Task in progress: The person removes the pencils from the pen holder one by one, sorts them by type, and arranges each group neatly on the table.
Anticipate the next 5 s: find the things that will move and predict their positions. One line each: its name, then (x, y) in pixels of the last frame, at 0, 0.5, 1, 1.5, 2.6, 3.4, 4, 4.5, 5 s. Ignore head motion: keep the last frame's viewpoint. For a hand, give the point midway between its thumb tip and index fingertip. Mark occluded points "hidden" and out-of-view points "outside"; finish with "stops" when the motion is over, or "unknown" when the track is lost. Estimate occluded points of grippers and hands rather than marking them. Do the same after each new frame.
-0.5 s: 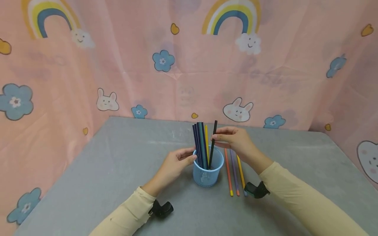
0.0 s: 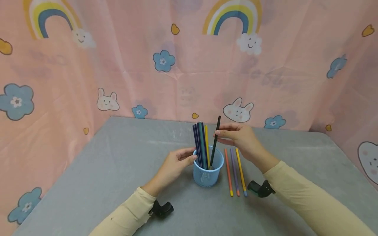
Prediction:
black pencil: (216, 142) (223, 137) (235, 132) (247, 138) (253, 163) (249, 170) (248, 172) stops
right hand: (221, 131) (229, 124) (242, 118) (253, 123) (255, 144) (251, 155) (249, 156) (234, 140) (219, 137)

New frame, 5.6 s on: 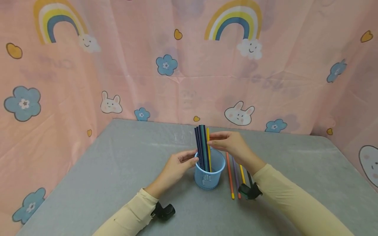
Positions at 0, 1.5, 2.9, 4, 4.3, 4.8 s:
yellow pencil with blue eraser: (209, 150) (215, 140) (252, 140) (258, 170) (257, 172) (255, 173)
right hand: (213, 139) (220, 125) (256, 125) (258, 152) (257, 155) (256, 157)

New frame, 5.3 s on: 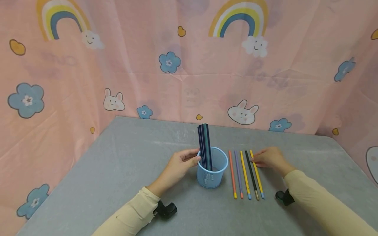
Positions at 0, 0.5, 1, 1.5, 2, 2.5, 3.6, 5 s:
dark blue pencil with white eraser: (201, 148) (201, 148) (201, 148) (201, 148) (201, 148) (201, 148) (201, 147) (182, 143)
left hand: (206, 153) (206, 153) (206, 153) (206, 154) (206, 154) (205, 150) (205, 135) (188, 123)
right hand: (258, 159) (257, 149) (235, 149) (230, 151) (228, 153) stops

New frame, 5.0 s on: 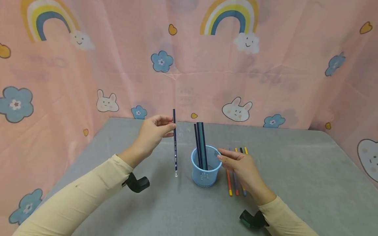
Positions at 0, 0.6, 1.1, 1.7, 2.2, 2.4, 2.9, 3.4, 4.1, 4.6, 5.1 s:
dark blue pencil with white eraser: (175, 143) (177, 163) (176, 169) (175, 170) (175, 172) stops
left hand: (181, 122) (186, 143) (186, 149) (185, 152) (185, 156) (185, 156) (185, 156) (187, 150) (197, 141) (203, 140) (204, 138)

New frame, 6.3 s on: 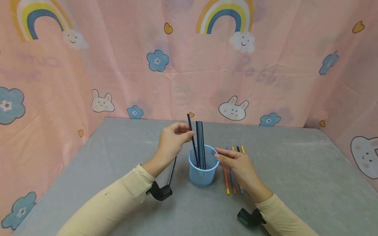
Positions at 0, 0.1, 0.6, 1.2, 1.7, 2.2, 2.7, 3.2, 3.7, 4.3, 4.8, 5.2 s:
dark blue pencil with white eraser: (193, 140) (192, 139) (183, 128) (170, 123) (167, 133) (165, 147) (167, 158) (168, 163) (166, 167) (163, 171) stops
left hand: (198, 130) (197, 128) (185, 116) (171, 112) (172, 120) (174, 132) (178, 142) (180, 149) (177, 153) (174, 157) (174, 158) (175, 153)

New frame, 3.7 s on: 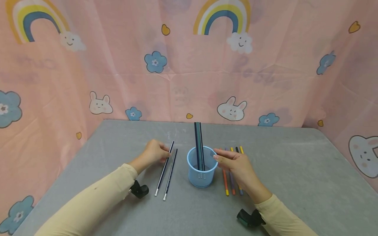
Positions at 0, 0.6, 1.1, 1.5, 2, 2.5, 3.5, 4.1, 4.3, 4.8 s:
left hand: (176, 154) (173, 158) (172, 159) (173, 154) (192, 140) (199, 137) (203, 137) (204, 137) (202, 136) (200, 128)

